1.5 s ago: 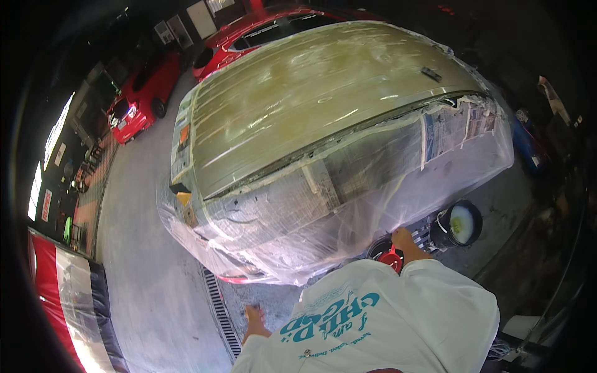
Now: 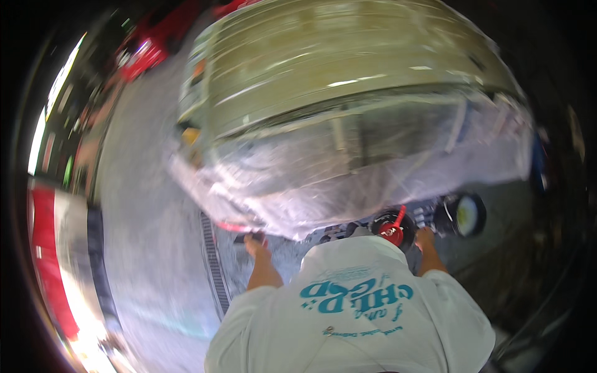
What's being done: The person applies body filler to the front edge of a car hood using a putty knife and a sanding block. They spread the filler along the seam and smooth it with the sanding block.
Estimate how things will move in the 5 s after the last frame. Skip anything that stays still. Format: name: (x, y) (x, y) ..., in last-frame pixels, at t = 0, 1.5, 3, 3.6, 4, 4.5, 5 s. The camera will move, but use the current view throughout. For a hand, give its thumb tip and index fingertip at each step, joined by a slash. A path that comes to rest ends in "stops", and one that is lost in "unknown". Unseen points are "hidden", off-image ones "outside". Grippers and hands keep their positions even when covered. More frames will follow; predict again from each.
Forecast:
dark gray sandpaper piece: (248, 239) (207, 183) (226, 158) (209, 155) (206, 147) (194, 151) (195, 167)
wooden-handled putty knife: hidden (425, 212) (420, 246) (420, 240) (419, 251) (426, 244) (404, 176)
left hand: (248, 234)/(251, 231) (212, 177)/(202, 182) (224, 166)/(215, 155) (211, 162)/(211, 159) (208, 157)/(209, 158) (194, 157)/(201, 157) (202, 163)/(193, 174)
right hand: (416, 234)/(417, 232) (421, 219)/(422, 218) (423, 250)/(424, 250) (422, 244)/(423, 244) (422, 253)/(423, 253) (429, 245)/(431, 242) (405, 187)/(403, 188)

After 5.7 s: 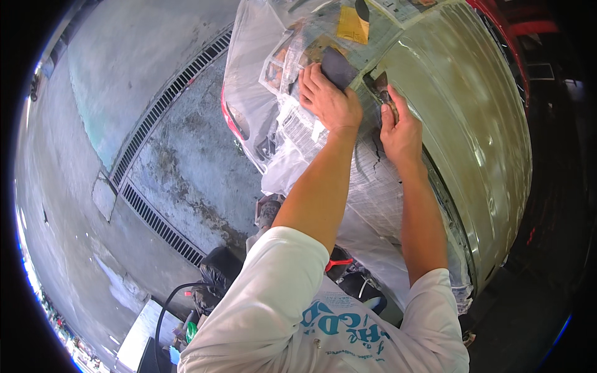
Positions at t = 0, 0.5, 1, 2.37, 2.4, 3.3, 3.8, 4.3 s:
wooden-handled putty knife: (385, 93) (383, 84) (382, 91) (384, 89) (383, 87) (381, 88) (391, 78) (390, 95)
right hand: (384, 106)/(390, 86) (381, 103)/(387, 82) (380, 100)/(385, 81) (382, 107)/(389, 87) (382, 108)/(389, 88) (380, 99)/(386, 80) (389, 88)/(394, 75) (393, 103)/(399, 94)

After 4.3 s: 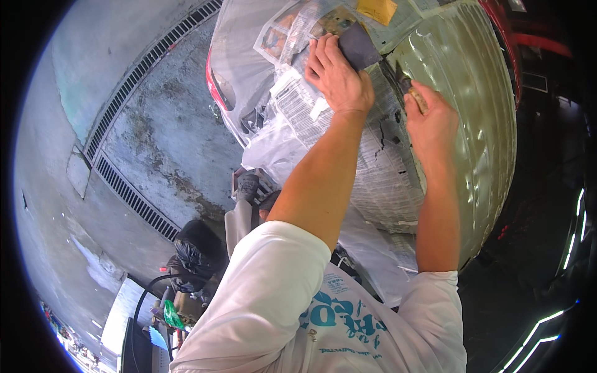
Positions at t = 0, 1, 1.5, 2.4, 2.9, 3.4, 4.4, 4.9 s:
dark gray sandpaper piece: (358, 47) (370, 48) (365, 46) stops
wooden-handled putty knife: (406, 84) (396, 61) (405, 77) (405, 67) (403, 77) (393, 67) (397, 77) (407, 70)
left hand: (352, 71)/(335, 37) (365, 71)/(341, 39) (359, 70)/(337, 37) (361, 73)/(338, 38) (360, 71)/(337, 36) (363, 70)/(340, 37) stops
right hand: (408, 93)/(415, 85) (399, 68)/(404, 65) (409, 78)/(416, 76) (409, 59)/(416, 62) (408, 75)/(417, 80) (399, 61)/(407, 61) (403, 74)/(411, 78) (414, 65)/(420, 67)

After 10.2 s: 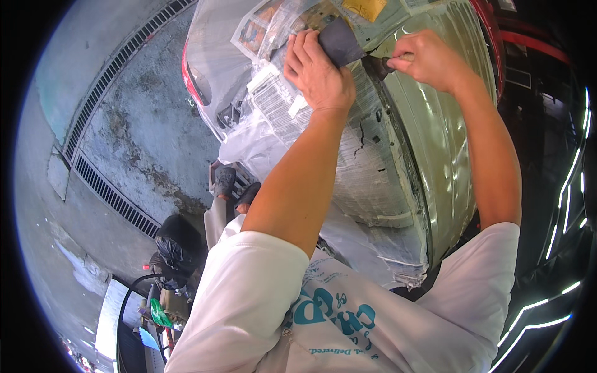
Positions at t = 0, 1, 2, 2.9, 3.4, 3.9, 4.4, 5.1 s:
dark gray sandpaper piece: (340, 42) (327, 41) (323, 33) (307, 33) (309, 32) (320, 34) (322, 37) (330, 39)
wooden-handled putty knife: (384, 64) (377, 75) (380, 64) (405, 125) (404, 123) (403, 120) (368, 66) (380, 66)
left hand: (332, 68)/(317, 33) (337, 56)/(307, 32) (328, 59)/(305, 33) (332, 46)/(285, 25) (330, 48)/(285, 26) (338, 50)/(296, 29) (338, 49)/(300, 30) (346, 54)/(306, 31)
right hand: (394, 62)/(404, 59) (378, 88)/(381, 74) (381, 73)/(387, 57) (398, 134)/(412, 126) (397, 135)/(408, 126) (397, 131)/(413, 118) (364, 86)/(376, 66) (371, 88)/(388, 67)

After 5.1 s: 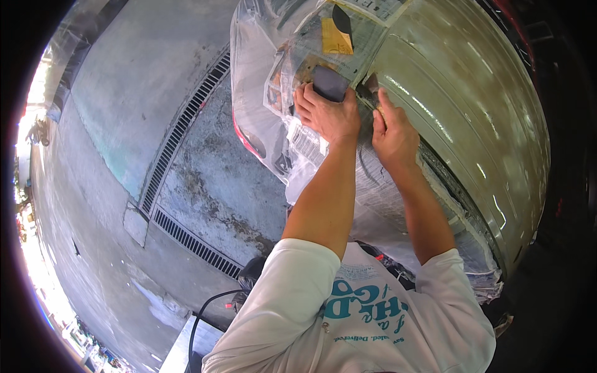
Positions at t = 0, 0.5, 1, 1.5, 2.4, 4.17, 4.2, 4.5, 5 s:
dark gray sandpaper piece: (329, 83) (330, 86) (328, 81) (331, 82) (340, 79) hidden hidden (344, 79) (339, 83)
wooden-handled putty knife: (374, 90) (368, 93) (367, 89) (405, 115) (387, 106) (395, 108) (392, 107) (386, 98) (407, 101)
right hand: (374, 113)/(380, 88) (369, 116)/(374, 93) (372, 113)/(374, 91) (404, 130)/(412, 111) (393, 104)/(398, 99) (400, 114)/(406, 107) (399, 115)/(404, 107) (391, 96)/(397, 88) (417, 105)/(421, 97)

